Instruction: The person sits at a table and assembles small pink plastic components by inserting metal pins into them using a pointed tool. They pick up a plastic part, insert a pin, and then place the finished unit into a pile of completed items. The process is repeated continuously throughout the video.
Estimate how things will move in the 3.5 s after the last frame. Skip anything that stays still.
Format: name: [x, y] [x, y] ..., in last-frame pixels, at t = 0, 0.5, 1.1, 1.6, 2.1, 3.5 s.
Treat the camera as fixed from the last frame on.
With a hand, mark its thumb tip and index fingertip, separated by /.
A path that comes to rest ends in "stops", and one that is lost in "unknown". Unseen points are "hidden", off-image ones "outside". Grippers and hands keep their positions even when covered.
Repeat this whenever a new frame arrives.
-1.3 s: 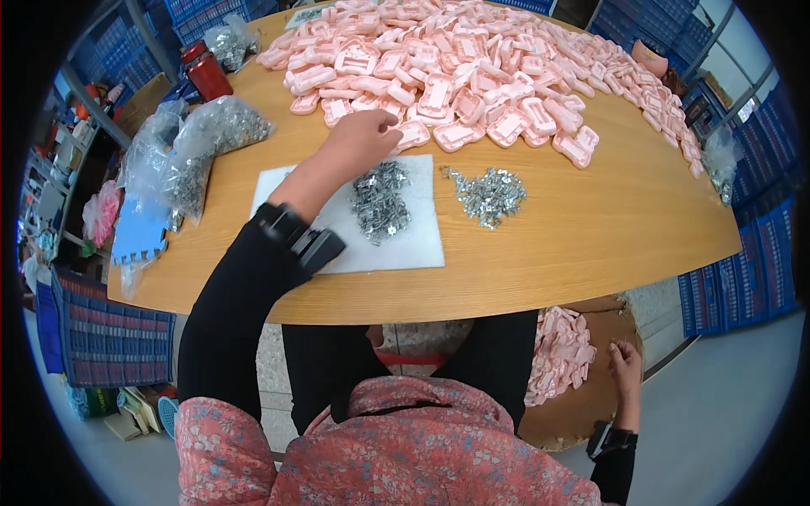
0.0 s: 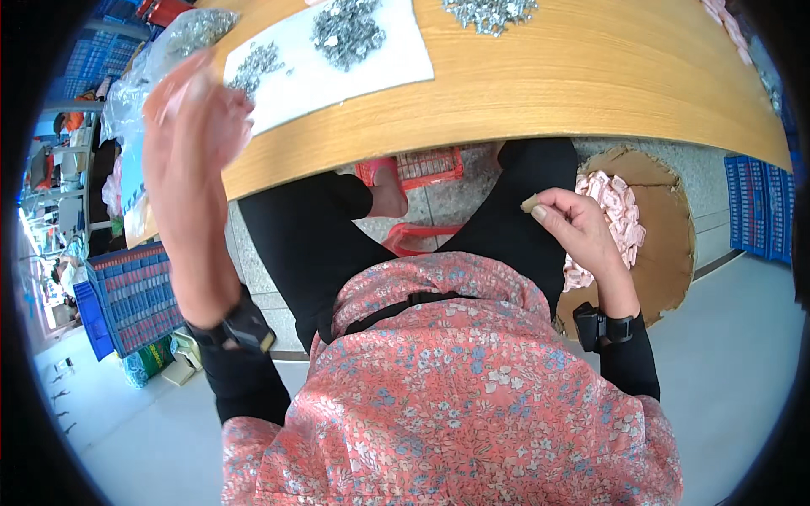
pink plastic shell: [215, 111] [297, 314] hidden hidden [243, 295] hidden
left hand: [199, 89]/[207, 60] [305, 307]/[311, 315] [367, 358]/[371, 358] [358, 341]/[364, 343] [236, 293]/[246, 277] [320, 242]/[347, 240]
right hand: [536, 208]/[529, 206] [419, 219]/[426, 218] [454, 236]/[459, 242] [513, 202]/[523, 202] [408, 197]/[416, 195] [533, 32]/outside

